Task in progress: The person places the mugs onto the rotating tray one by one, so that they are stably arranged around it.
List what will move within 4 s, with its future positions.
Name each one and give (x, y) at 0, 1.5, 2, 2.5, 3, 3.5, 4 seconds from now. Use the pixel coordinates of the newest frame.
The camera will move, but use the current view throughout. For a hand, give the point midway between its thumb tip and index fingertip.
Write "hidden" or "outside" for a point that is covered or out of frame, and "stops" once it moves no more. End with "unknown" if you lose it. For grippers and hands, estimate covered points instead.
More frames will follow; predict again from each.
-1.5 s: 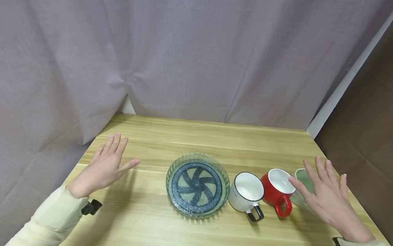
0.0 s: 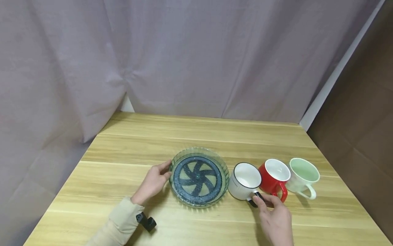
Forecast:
white mug with black rim and handle: (245, 182) (229, 164) (225, 163) (222, 162) (220, 161) (219, 161) (215, 162)
right hand: (263, 196) (253, 174) (249, 172) (245, 169) (243, 168) (242, 167) (239, 167)

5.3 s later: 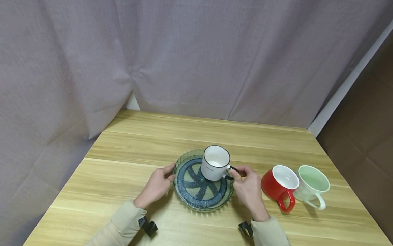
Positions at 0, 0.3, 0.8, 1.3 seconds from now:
right hand: (239, 170) (239, 168) (239, 165) (254, 167)

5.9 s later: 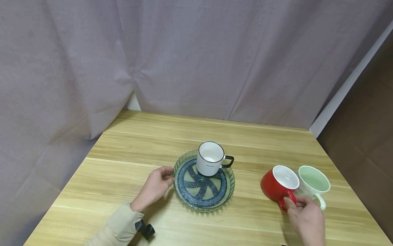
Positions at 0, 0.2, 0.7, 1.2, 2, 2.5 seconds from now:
red mug with white interior: (280, 184) (279, 184) (278, 182) (275, 182) (273, 183) (272, 183)

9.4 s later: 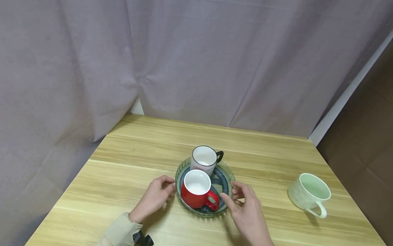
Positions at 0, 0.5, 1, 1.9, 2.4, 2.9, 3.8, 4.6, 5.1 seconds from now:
pale green mug: (309, 191) (309, 191) (309, 191) (310, 191) (310, 190) (309, 192) (306, 190) (294, 186) (288, 187)
right hand: (233, 188) (302, 187) (336, 207) (326, 205) (325, 206) (326, 207) (328, 204) (319, 199) (314, 200)

